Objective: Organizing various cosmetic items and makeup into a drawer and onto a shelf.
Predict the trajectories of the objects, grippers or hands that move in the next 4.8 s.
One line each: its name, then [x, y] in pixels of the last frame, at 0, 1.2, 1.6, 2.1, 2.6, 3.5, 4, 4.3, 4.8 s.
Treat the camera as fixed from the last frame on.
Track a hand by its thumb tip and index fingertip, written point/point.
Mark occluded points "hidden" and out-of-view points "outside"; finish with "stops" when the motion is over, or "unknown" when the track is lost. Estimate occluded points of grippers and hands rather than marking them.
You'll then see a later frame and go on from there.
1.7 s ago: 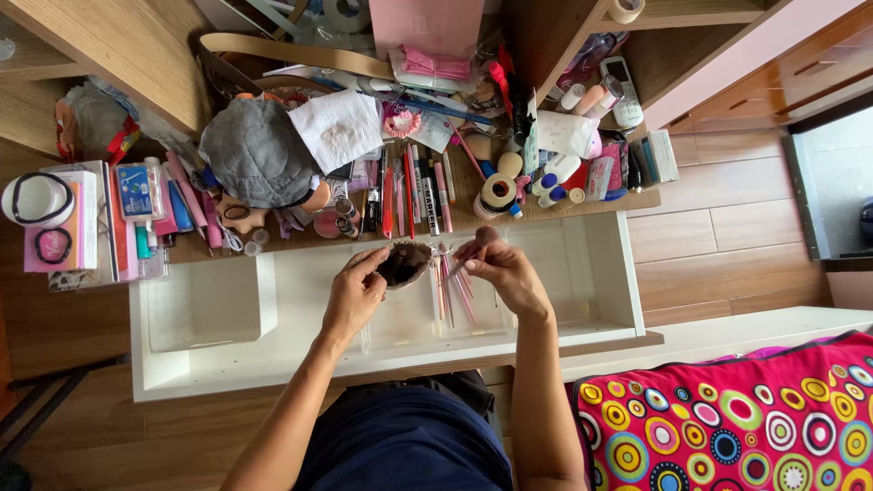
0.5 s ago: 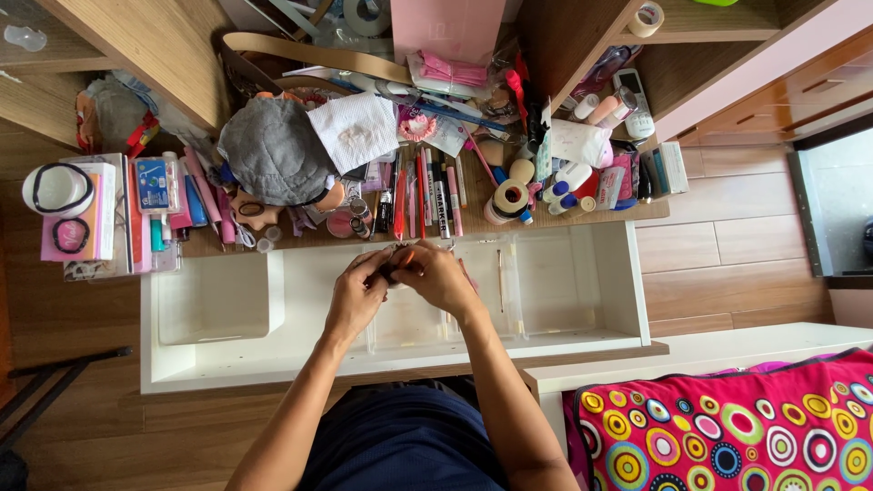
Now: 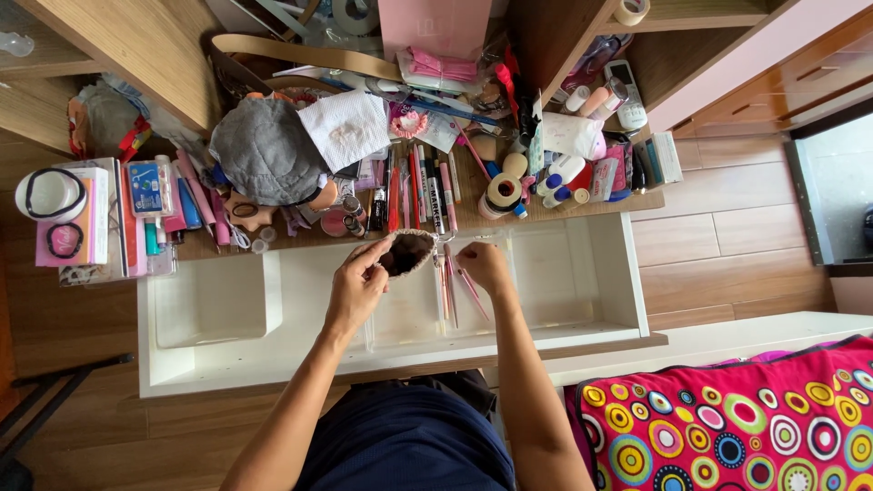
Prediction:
pink blush brush: [467, 281] [495, 239] [417, 253] hidden hidden hidden hidden hidden hidden
slim pink makeup brush: [445, 291] [445, 291] [445, 291] [445, 291] [440, 293] [411, 258] hidden hidden hidden
bunch of thin pink brushes: [471, 296] [471, 296] [471, 296] [471, 296] [471, 296] [471, 296] [471, 296] [450, 286] [449, 270]
right hand: [458, 257]/[461, 256] [480, 242]/[480, 235] [413, 263]/[415, 243] [455, 258]/[456, 259] [431, 279]/[432, 287] [404, 259]/[403, 244] [449, 251]/[449, 250] [444, 271]/[452, 272] [452, 275]/[461, 271]

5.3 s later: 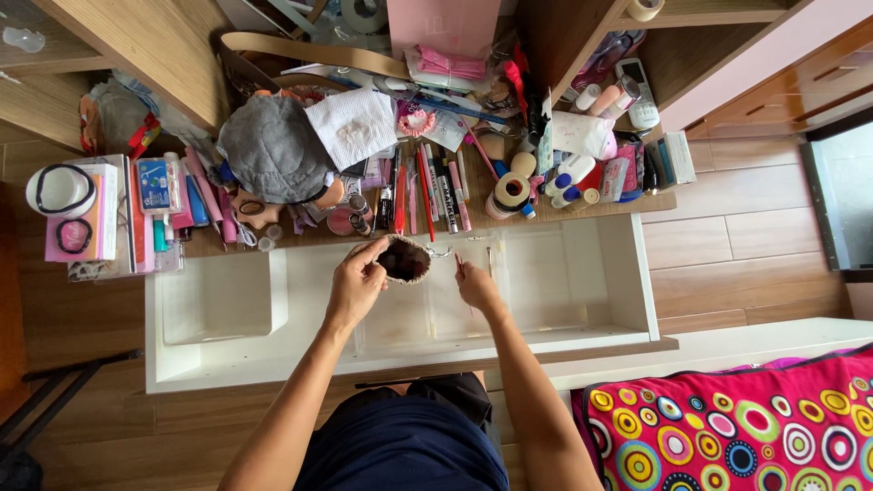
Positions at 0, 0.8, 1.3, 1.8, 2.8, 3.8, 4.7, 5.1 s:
beige drawstring pouch: [402, 261] [385, 258] [399, 263] [421, 261] [426, 263] [414, 263] stops
bunch of thin pink brushes: [461, 273] [385, 251] [394, 254] hidden hidden hidden hidden hidden
thin rose-gold eye brush: [490, 266] [490, 266] [490, 266] [496, 276] [510, 267] [459, 264] hidden hidden
left hand: [380, 267]/[385, 238] [376, 268]/[383, 239] [383, 267]/[390, 239] [398, 269]/[405, 239] [402, 273]/[409, 243] [395, 272]/[402, 245] [376, 274]/[382, 245] [392, 266]/[388, 247]
right hand: [457, 271]/[463, 274] [383, 273]/[379, 252] [404, 253]/[402, 242] [486, 265]/[489, 263] [497, 286]/[509, 273] [442, 260]/[444, 253] [436, 253]/[443, 259] [435, 253]/[433, 254]

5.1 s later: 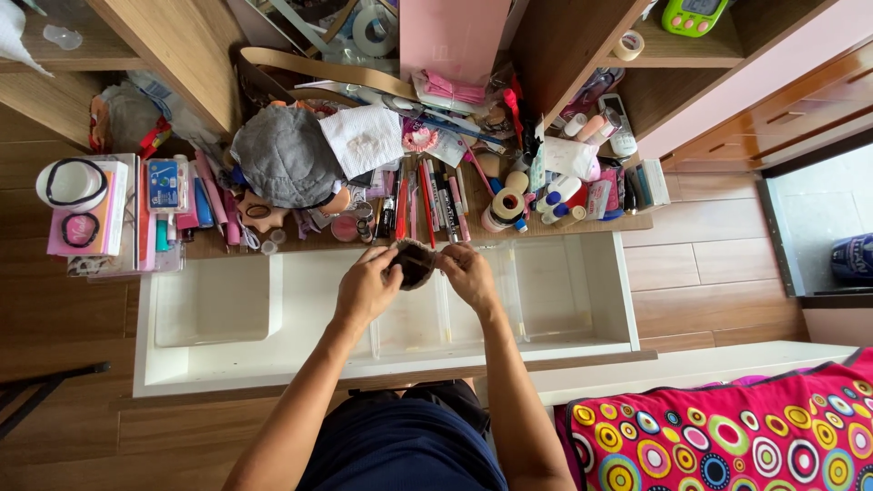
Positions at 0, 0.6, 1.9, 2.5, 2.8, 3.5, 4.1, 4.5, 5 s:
beige drawstring pouch: [413, 265] [425, 261] [438, 265] [421, 266] [420, 268] [434, 275] [425, 299] [360, 322] [334, 302]
left hand: [398, 266]/[394, 249] [433, 271]/[429, 261] [431, 267]/[435, 259] [385, 264]/[384, 281] [350, 259]/[351, 274] [432, 274]/[438, 264] [402, 247]/[407, 247] [329, 286]/[336, 287] [318, 295]/[320, 308]
right hand: [439, 256]/[437, 258] [443, 255]/[437, 260] [456, 255]/[455, 255] [457, 249]/[457, 252] [484, 254]/[482, 259] [439, 269]/[441, 268] [430, 332]/[428, 302] [387, 343]/[376, 311] [341, 312]/[342, 296]

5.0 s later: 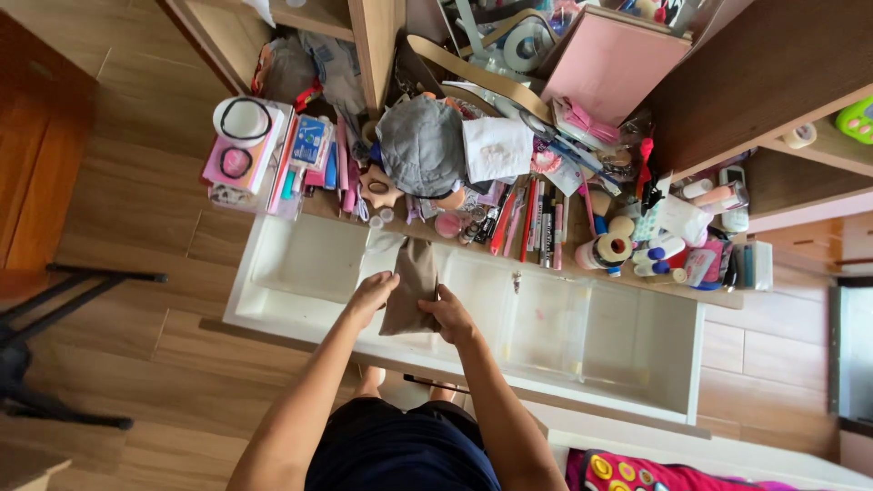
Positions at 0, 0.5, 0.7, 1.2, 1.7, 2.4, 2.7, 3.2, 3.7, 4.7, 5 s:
beige drawstring pouch: [412, 288] [409, 274] [398, 274] stops
black and white marker: [546, 235] [546, 235] [546, 235] [546, 235] [546, 235] [586, 224] [545, 240] [588, 276] [626, 310] [623, 315] [610, 313]
left hand: [398, 276]/[394, 288] [405, 290]/[403, 276] [416, 278]/[419, 265] [445, 240]/[445, 258] [507, 251]/[510, 250] [525, 255]/[528, 255] [552, 260]/[546, 255] [567, 281]/[567, 278] [591, 301]/[592, 299] [562, 320]/[554, 306] [544, 314]/[538, 302]
right hand: [420, 300]/[422, 285] [420, 287]/[434, 274] [436, 272]/[444, 260] [498, 269]/[495, 263] [554, 239]/[554, 235] [565, 238]/[572, 245] [554, 275]/[555, 275] [583, 301]/[588, 296] [620, 332]/[626, 330] [606, 339]/[607, 330] [588, 337]/[589, 330]

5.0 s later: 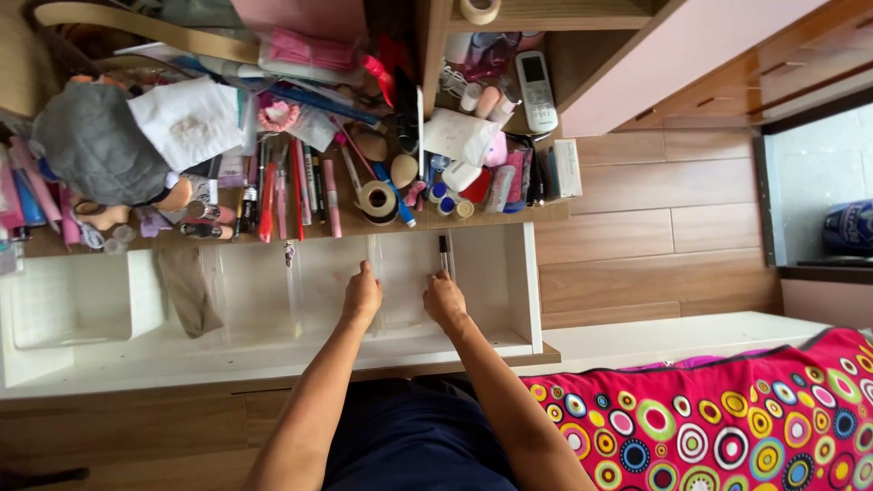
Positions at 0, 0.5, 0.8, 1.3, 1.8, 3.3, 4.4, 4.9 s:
black and white marker: [445, 258] [405, 281] stops
grey fabric cap: [98, 143] [98, 143] [98, 143] [98, 143] [98, 143] [112, 155] [32, 61] [32, 61]
stained white tissue: [187, 121] [187, 121] [187, 121] [187, 121] [187, 121] [101, 109] [33, 3] [33, 3]
left hand: [378, 279]/[367, 268] [351, 284]/[345, 277] [332, 265]/[333, 262] [225, 257]/[235, 251] [131, 247]/[145, 237] [107, 139]/outside [75, 154]/[87, 151] [175, 245]/[162, 217]
right hand: [428, 291]/[430, 282] [388, 290]/[391, 282] [329, 243]/[330, 236] [258, 225]/[260, 219] [178, 219]/[179, 211] [225, 177]/[223, 166] [232, 185]/[240, 178] [202, 238]/[186, 202]

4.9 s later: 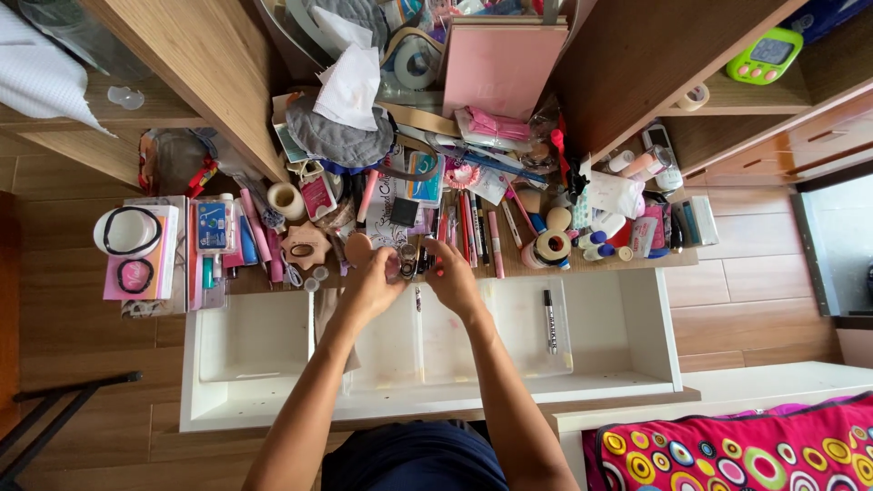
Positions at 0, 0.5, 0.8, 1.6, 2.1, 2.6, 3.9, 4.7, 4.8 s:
concealer tube with black cap: [406, 269] [389, 261] [407, 267] [457, 308] [443, 320] [422, 305] [354, 313] stops
clear pink lip gloss tube: [424, 262] [435, 247] [465, 260] [521, 312] [462, 314] [435, 297] [367, 306] [385, 311] [385, 311]
left hand: [407, 278]/[395, 255] [391, 256]/[388, 241] [402, 259]/[409, 243] [464, 299]/[474, 289] [448, 309]/[450, 302] [423, 293]/[426, 288] [371, 342]/[367, 312] [413, 334]/[398, 308] [417, 330]/[404, 304]
right hand: [429, 273]/[423, 242] [445, 246]/[443, 228] [478, 261]/[471, 241] [525, 314]/[517, 298] [458, 311]/[461, 303] [431, 297]/[436, 290] [379, 330]/[370, 311] [426, 320]/[420, 306] [444, 306]/[437, 295]

